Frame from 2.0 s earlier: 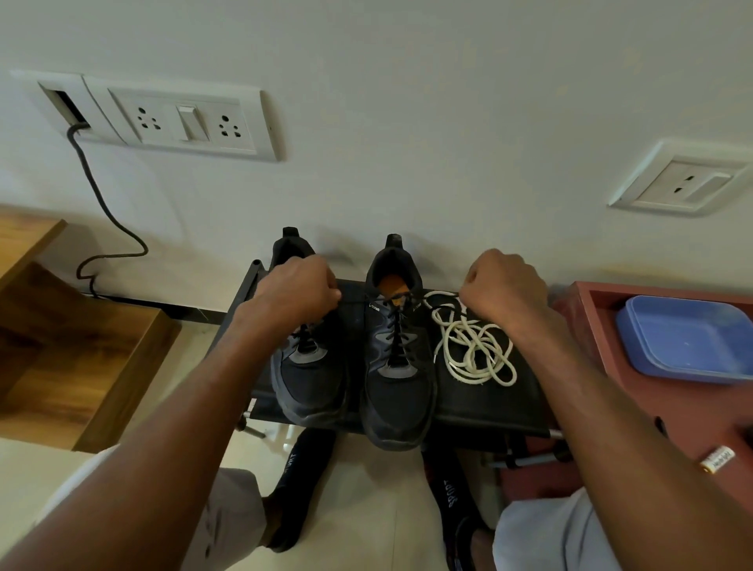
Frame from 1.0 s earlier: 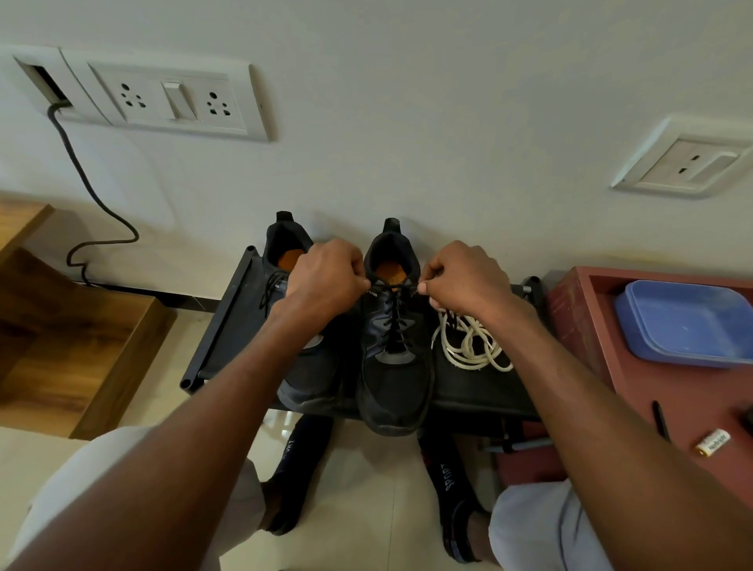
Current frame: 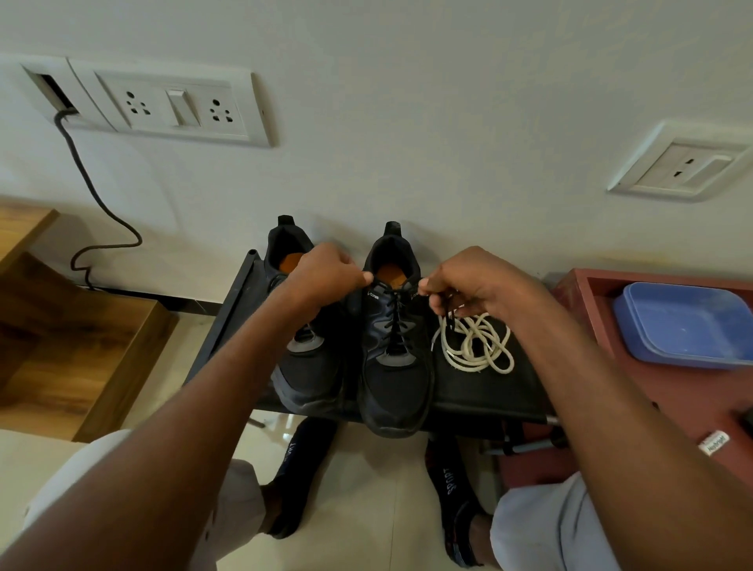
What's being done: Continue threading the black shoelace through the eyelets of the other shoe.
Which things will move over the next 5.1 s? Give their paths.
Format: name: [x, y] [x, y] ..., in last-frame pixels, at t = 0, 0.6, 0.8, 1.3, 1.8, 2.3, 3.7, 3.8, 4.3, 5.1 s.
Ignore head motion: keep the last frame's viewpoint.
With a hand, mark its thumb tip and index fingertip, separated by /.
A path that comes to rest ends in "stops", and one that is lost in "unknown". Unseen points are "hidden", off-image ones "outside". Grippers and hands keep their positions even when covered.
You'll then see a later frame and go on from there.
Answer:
black shoelace: [394, 299] [388, 282] [389, 280] [388, 277] [386, 278] [389, 278] [383, 287] [386, 291] [384, 294] [390, 309]
left hand: [368, 277]/[355, 284] [385, 233]/[391, 257] [387, 243]/[400, 255] [395, 264]/[392, 279] [385, 264]/[376, 264] [380, 277]/[371, 269] [345, 256]/[338, 263] [350, 267]/[338, 272] [326, 266]/[317, 283] [366, 295]/[384, 263]
right hand: [424, 288]/[422, 295] [404, 247]/[394, 251] [405, 258]/[395, 252] [403, 269]/[393, 256] [397, 249]/[392, 259] [401, 269]/[394, 274] [452, 288]/[449, 279] [456, 279]/[456, 270] [474, 302]/[474, 292] [442, 320]/[434, 328]

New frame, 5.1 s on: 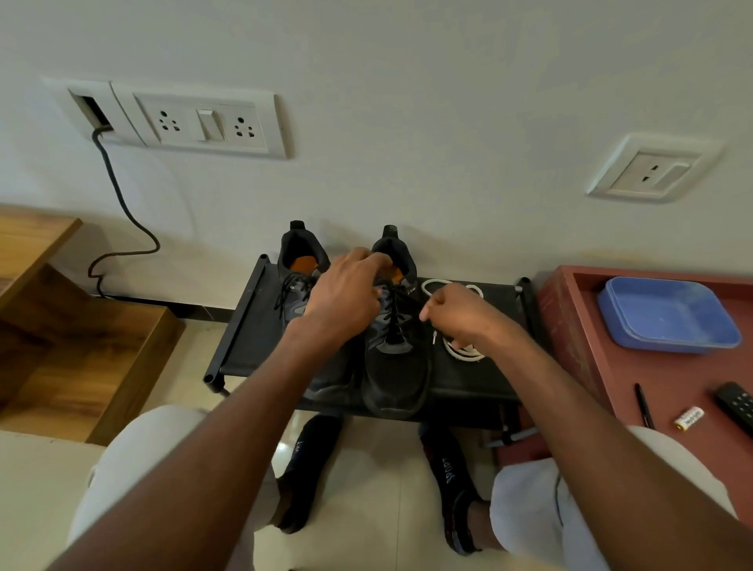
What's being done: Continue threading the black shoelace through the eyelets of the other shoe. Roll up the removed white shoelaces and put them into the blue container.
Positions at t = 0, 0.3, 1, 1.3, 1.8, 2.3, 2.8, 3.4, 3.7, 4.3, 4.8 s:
black sneaker with orange insole: [304, 304] [304, 304] [312, 318] [313, 320] [314, 334] [313, 325] [270, 365] [382, 358] [364, 361] [365, 368] [401, 303]
black sneaker with orange insole: [395, 330] [395, 329] [393, 327] [380, 321] [374, 320] [379, 324] [308, 253] [296, 292] [291, 304] stops
black shoelace: [398, 301] [398, 301] [388, 296] [374, 292] [368, 294] [367, 296] [308, 246] [298, 277] [292, 286] stops
white shoelace: [456, 318] [456, 318] [456, 318] [456, 318] [456, 318] [456, 318] [456, 318] [456, 318] [456, 318] [456, 318] [475, 322]
left hand: [375, 290]/[391, 261] [382, 286]/[386, 274] [347, 312]/[280, 276] [337, 320]/[282, 273] [304, 270]/[315, 239] [325, 271]/[347, 267] [250, 279]/[231, 261] [314, 344]/[293, 356] [315, 333]/[300, 354] [341, 305]/[325, 290] [444, 289]/[431, 285]
right hand: [444, 312]/[436, 320] [422, 315]/[417, 307] [367, 331]/[419, 291] [362, 323]/[407, 285] [358, 326]/[401, 281] [354, 334]/[382, 273] [356, 319]/[367, 344] [331, 342]/[377, 313] [358, 345]/[373, 310] [374, 333]/[385, 319] [503, 302]/[492, 306]

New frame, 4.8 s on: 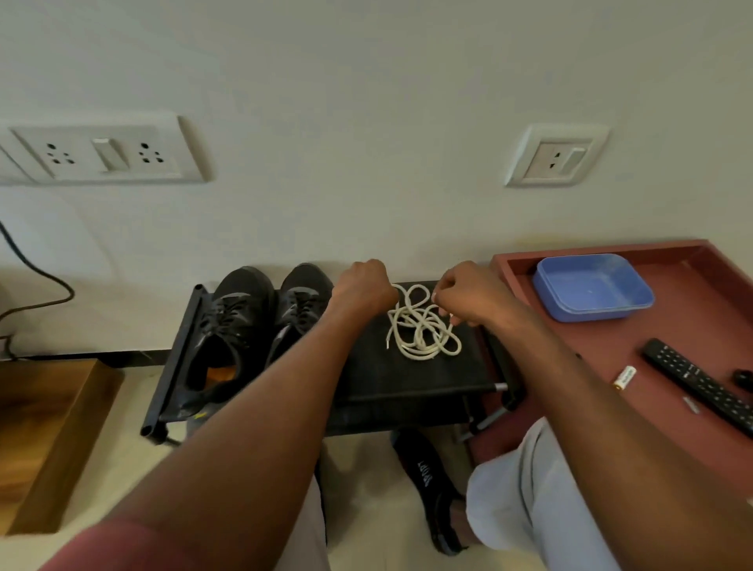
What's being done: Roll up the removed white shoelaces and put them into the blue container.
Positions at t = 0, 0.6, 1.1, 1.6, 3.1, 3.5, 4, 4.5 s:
white shoelace: [424, 320] [417, 304] [442, 266] [431, 275] [430, 280] [431, 291] [430, 285] [420, 263]
left hand: [389, 293]/[377, 290] [408, 244]/[409, 254] [459, 266]/[468, 280] [401, 213]/[407, 236] [396, 203]/[388, 241] [356, 175]/[372, 198] [373, 187]/[382, 240] [392, 206]/[418, 227]
right hand: [445, 296]/[436, 302] [438, 260]/[423, 227] [445, 202]/[430, 198] [468, 184]/[451, 183] [426, 202]/[413, 214] [414, 240]/[406, 253] [374, 208]/[381, 244] [413, 175]/[411, 205]

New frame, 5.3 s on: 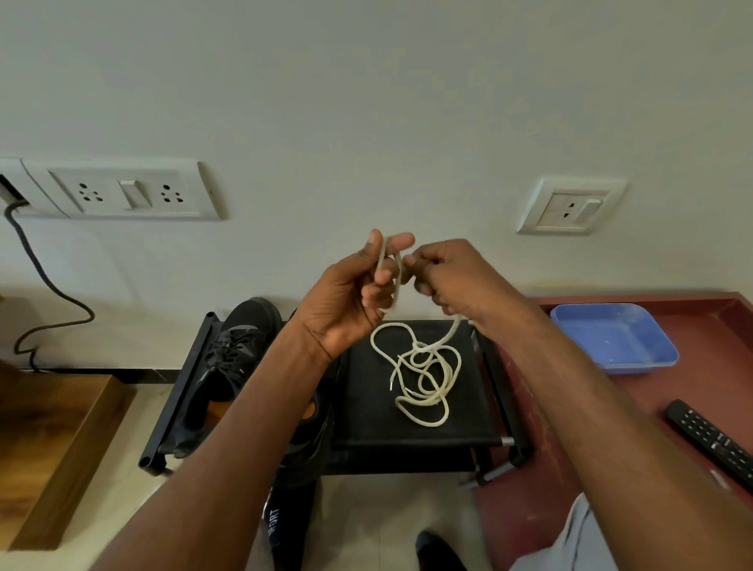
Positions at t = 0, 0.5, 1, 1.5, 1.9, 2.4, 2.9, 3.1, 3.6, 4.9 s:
white shoelace: [394, 273] [367, 272] [399, 273] [362, 282] [389, 268] [371, 271] [361, 260] [378, 279] [381, 280] [432, 274]
left hand: [381, 240]/[414, 247] [364, 238]/[387, 247] [389, 244]/[425, 260] [363, 245]/[387, 266] [375, 234]/[411, 254] [362, 224]/[395, 284] [343, 224]/[388, 254] [375, 236]/[388, 301] [376, 241]/[360, 283] [417, 248]/[434, 272]
right hand: [408, 256]/[404, 280] [370, 284]/[370, 306] [418, 258]/[413, 278] [383, 259]/[380, 288] [407, 269]/[403, 295] [401, 230]/[393, 256] [370, 301]/[371, 320] [388, 254]/[386, 265] [415, 270]/[411, 260] [453, 260]/[455, 267]

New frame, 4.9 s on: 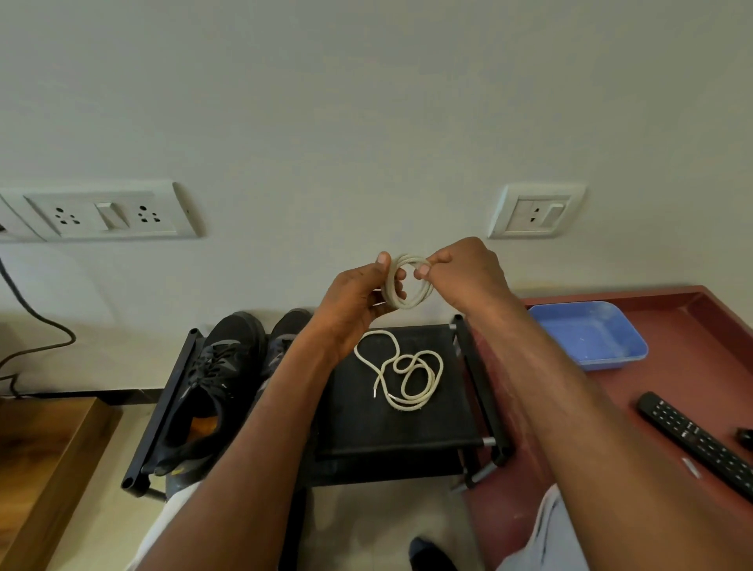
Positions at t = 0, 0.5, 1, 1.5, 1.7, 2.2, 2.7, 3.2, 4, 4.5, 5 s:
white shoelace: [407, 281] [563, 316] [564, 345] stops
white shoelace: [402, 372] [402, 372] [402, 372] [409, 371] [405, 372] [405, 374] [405, 374] [407, 367] [394, 355] [390, 357] [379, 347]
left hand: [389, 258]/[407, 280] [553, 346]/[554, 316] [511, 350]/[505, 322] [402, 412]/[391, 382] [381, 404]/[380, 396] [381, 380]/[372, 370] [382, 318]/[382, 316] [358, 293]/[353, 322] [334, 248]/[357, 281] [357, 260]/[385, 287] [303, 238]/[332, 236]
right hand: [425, 267]/[427, 273] [583, 319]/[589, 317] [584, 323]/[588, 322] [429, 318]/[430, 323] [429, 323]/[427, 325] [420, 332]/[412, 333] [409, 311]/[380, 288] [365, 289]/[362, 297] [339, 266]/[337, 290] [372, 245]/[368, 264] [338, 299]/[331, 322]

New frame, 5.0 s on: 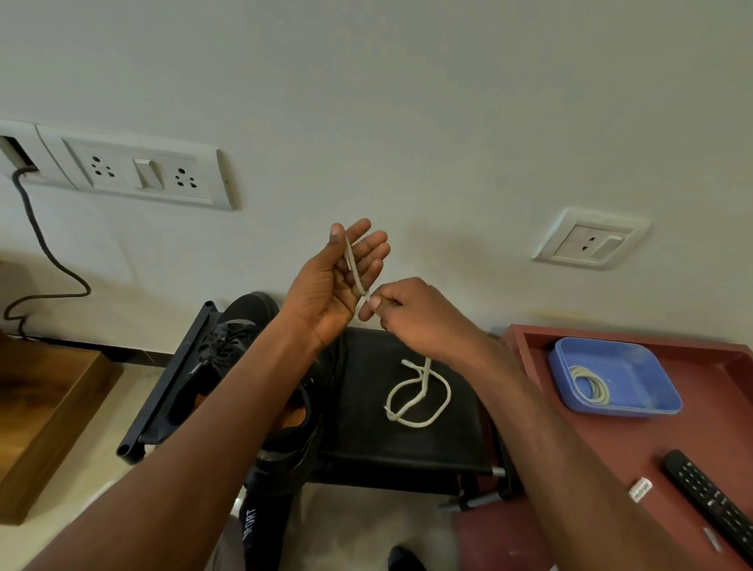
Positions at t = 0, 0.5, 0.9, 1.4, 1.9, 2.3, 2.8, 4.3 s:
white shoelace: [406, 359] [402, 312] [373, 272] [373, 276] [355, 259] [383, 278] [350, 266] [436, 282]
left hand: [344, 230]/[373, 233] [391, 261]/[412, 296] [366, 235]/[401, 235] [374, 248]/[397, 287] [348, 225]/[377, 218] [381, 259]/[409, 290] [347, 231]/[378, 247] [407, 249]/[436, 283]
right hand: [370, 301]/[359, 323] [410, 248]/[407, 268] [391, 298]/[383, 321] [412, 240]/[401, 262] [370, 301]/[365, 326] [411, 240]/[404, 260] [356, 310]/[352, 336] [452, 265]/[449, 277]

